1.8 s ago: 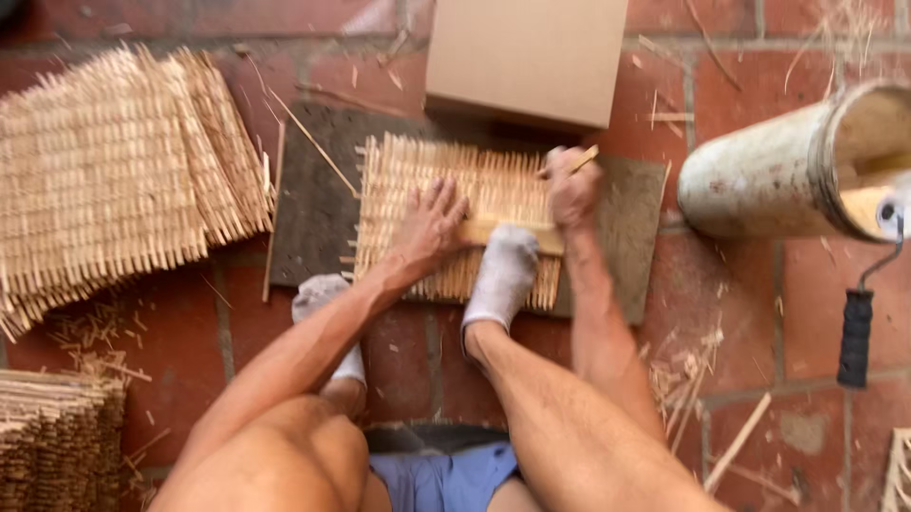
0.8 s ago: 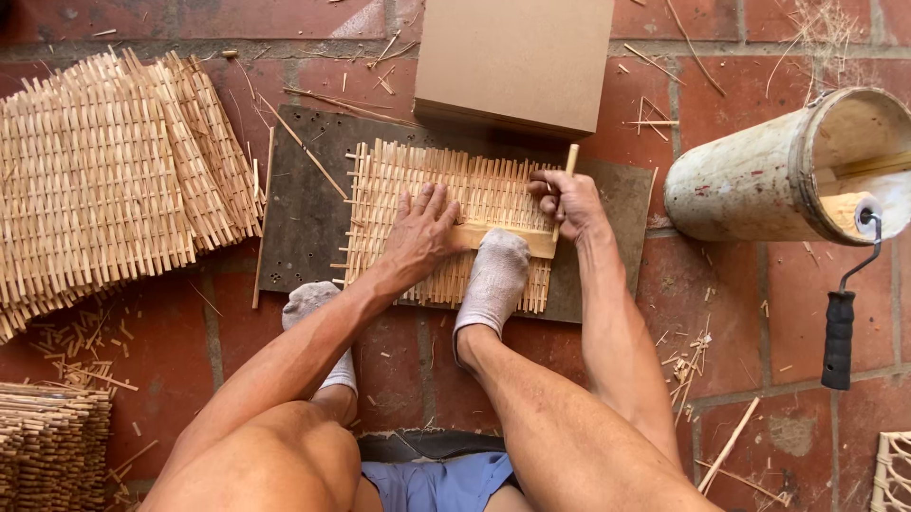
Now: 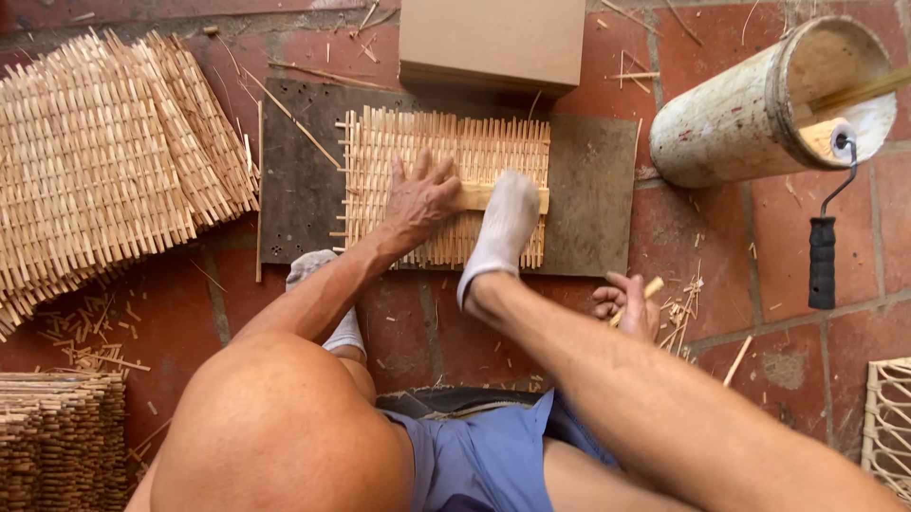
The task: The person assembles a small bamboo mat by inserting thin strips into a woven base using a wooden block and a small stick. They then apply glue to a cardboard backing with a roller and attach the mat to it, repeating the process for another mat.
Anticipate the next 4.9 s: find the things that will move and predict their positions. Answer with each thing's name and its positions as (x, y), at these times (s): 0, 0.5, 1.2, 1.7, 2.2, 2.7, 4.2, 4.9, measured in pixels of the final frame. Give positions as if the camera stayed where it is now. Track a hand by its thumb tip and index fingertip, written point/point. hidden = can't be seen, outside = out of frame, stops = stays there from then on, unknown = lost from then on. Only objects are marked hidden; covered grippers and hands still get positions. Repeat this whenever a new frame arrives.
small flat bamboo stick: (636, 302) (567, 288) hidden hidden hidden (490, 298) (472, 314) (479, 318)
long wooden block: (485, 198) (467, 199) (451, 203) stops
left hand: (466, 206)/(456, 182) (446, 227)/(442, 189) (434, 235)/(446, 205) (429, 248)/(447, 204) (431, 241)/(450, 203) (376, 237)/(382, 218) (417, 209)/(424, 191) (434, 260)/(424, 186)
right hand: (609, 244)/(587, 249) (512, 142)/(507, 160) (506, 164)/(501, 177) (504, 168)/(501, 178) (502, 175)/(500, 183) (480, 294)/(474, 284) (475, 310)/(473, 303) (479, 320)/(478, 315)

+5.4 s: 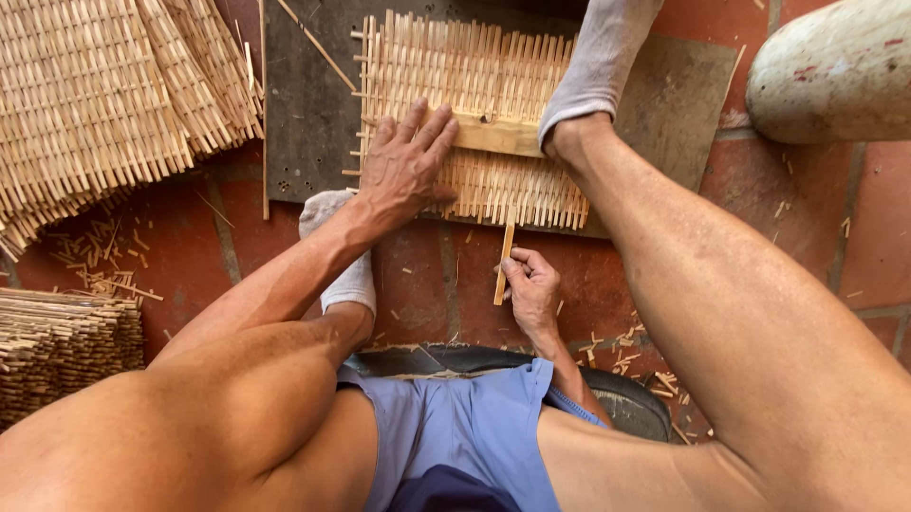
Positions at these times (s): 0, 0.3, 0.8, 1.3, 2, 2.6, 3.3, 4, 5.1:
small flat bamboo stick: (504, 265) (504, 266) (468, 268) (464, 260) (452, 262) (429, 249) (421, 252) (407, 244) (438, 255)
left hand: (459, 198)/(454, 114) (451, 199)/(452, 116) (418, 162)/(454, 119) (419, 158)/(457, 117) (433, 132)/(455, 117) (431, 127)/(459, 113) (431, 126)/(457, 115) (433, 119)/(437, 125) (454, 135)/(451, 91)
right hand: (506, 260)/(506, 252) (506, 268)/(503, 262) (469, 268)/(470, 260) (464, 262)/(464, 255) (452, 263)/(451, 256) (429, 246)/(430, 242) (419, 248)/(420, 244) (407, 239)/(405, 238) (439, 250)/(439, 245)

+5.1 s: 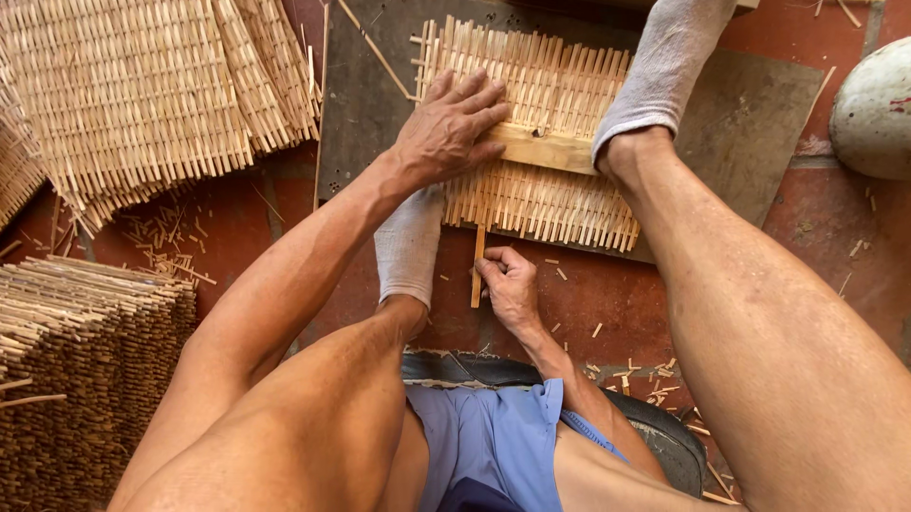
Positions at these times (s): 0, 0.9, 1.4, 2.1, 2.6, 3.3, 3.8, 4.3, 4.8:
small flat bamboo stick: (478, 266) (492, 269) (501, 274) (542, 283) (570, 293) (583, 289) (579, 286) (582, 285) (521, 277)
left hand: (506, 148)/(507, 102) (508, 143)/(529, 123) (511, 168)/(525, 126) (540, 197)/(578, 176) (538, 206)/(586, 192) (564, 199)/(607, 186) (562, 200)/(612, 183) (546, 149)/(584, 156) (449, 141)/(452, 114)
right hand: (480, 261)/(480, 256) (493, 265)/(494, 259) (502, 273)/(501, 267) (546, 280)/(546, 273) (571, 297)/(572, 290) (586, 287)/(585, 281) (583, 282)/(582, 275) (587, 284)/(588, 278) (521, 284)/(522, 275)

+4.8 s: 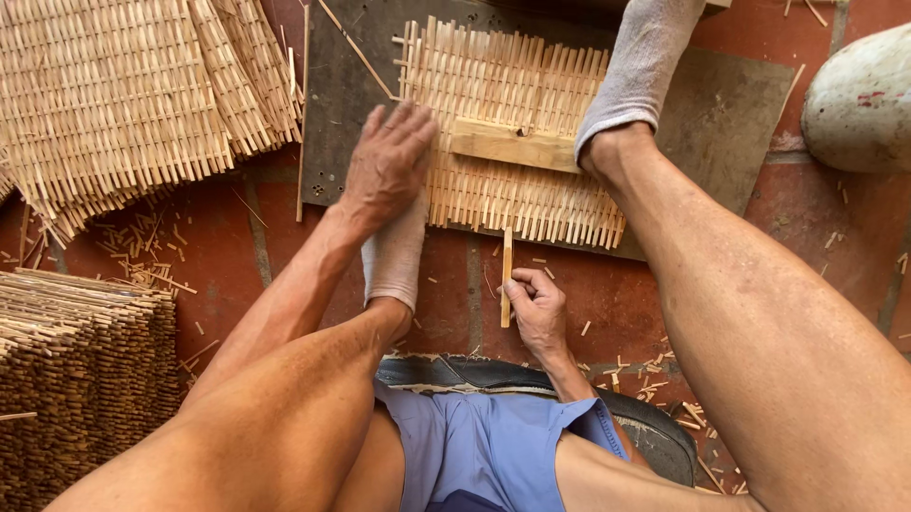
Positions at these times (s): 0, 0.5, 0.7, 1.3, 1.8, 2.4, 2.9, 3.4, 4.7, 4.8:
small flat bamboo stick: (507, 277) (526, 289) (513, 290) (485, 269) (469, 269) (457, 264) (463, 264) (444, 261) (536, 330) (536, 330)
left hand: (432, 143)/(434, 117) (484, 165)/(497, 132) (476, 157)/(499, 133) (474, 170)/(496, 125) (481, 159)/(498, 119) (473, 162)/(499, 121) (473, 158)/(498, 119) (474, 155)/(499, 120) (499, 176)/(541, 145) (521, 202)/(553, 165)
right hand: (507, 284)/(508, 276) (529, 294)/(529, 286) (516, 299)/(522, 278) (488, 268)/(491, 253) (473, 277)/(475, 262) (462, 263)/(463, 250) (466, 267)/(467, 255) (451, 258)/(453, 251) (571, 296)/(569, 290) (589, 274)/(586, 271)

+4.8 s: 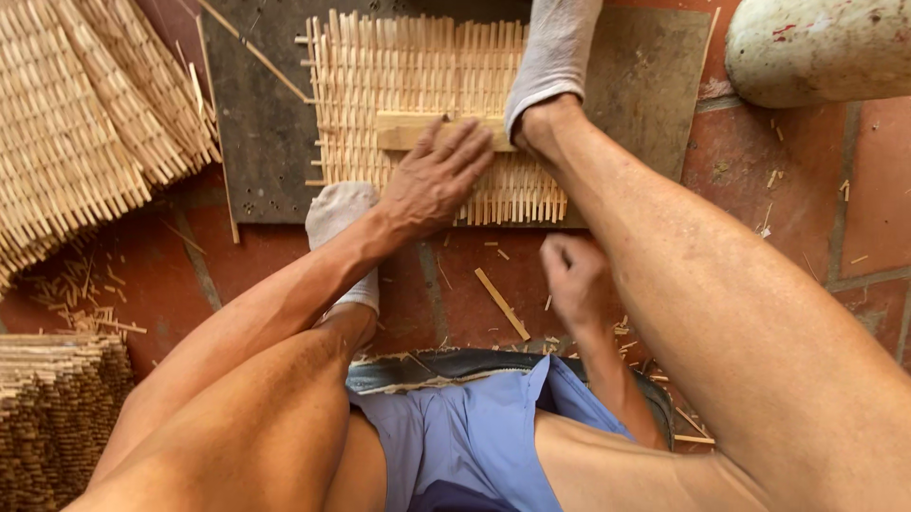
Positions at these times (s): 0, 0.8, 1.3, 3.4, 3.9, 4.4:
long wooden block: (444, 132) (444, 132) (455, 128) (198, 221) stops
left hand: (466, 182)/(491, 140) (514, 246)/(545, 202) (477, 131)/(471, 114) unknown
right hand: (546, 244)/(544, 242) (501, 87)/(505, 78) (500, 113)/(500, 102) outside outside outside

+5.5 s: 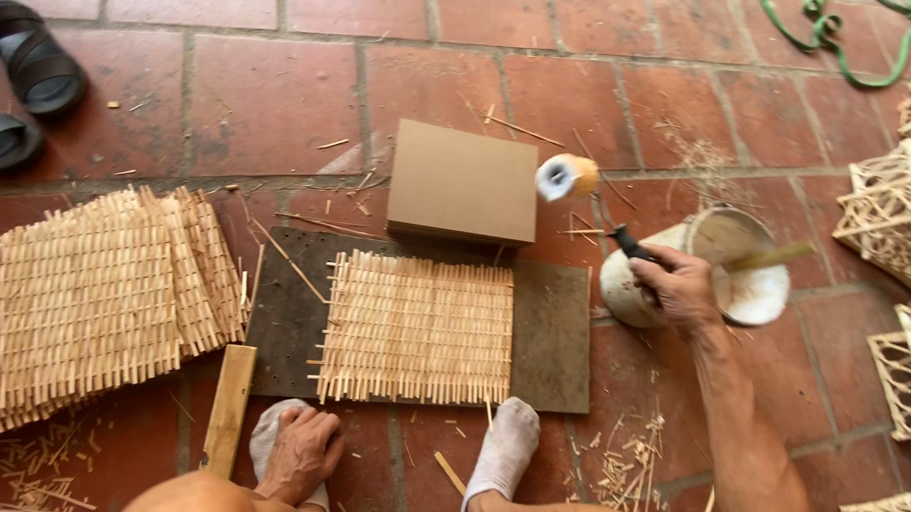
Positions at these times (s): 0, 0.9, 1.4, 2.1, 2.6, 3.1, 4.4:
glue roller with black handle: (601, 220) (570, 202) (487, 169) (477, 137) (500, 131) (579, 157) (441, 194)
left hand: (341, 437)/(335, 432) (345, 454)/(341, 447) (341, 464)/(338, 453) (341, 461)/(336, 455) (344, 453)/(336, 453) (334, 407)/(325, 414) (415, 334)/(403, 288)
right hand: (635, 264)/(631, 251) (602, 212)/(603, 202) (522, 180)/(521, 171) (505, 141)/(515, 139) (529, 138)/(539, 137) (603, 164)/(628, 168) (474, 197)/(483, 194)

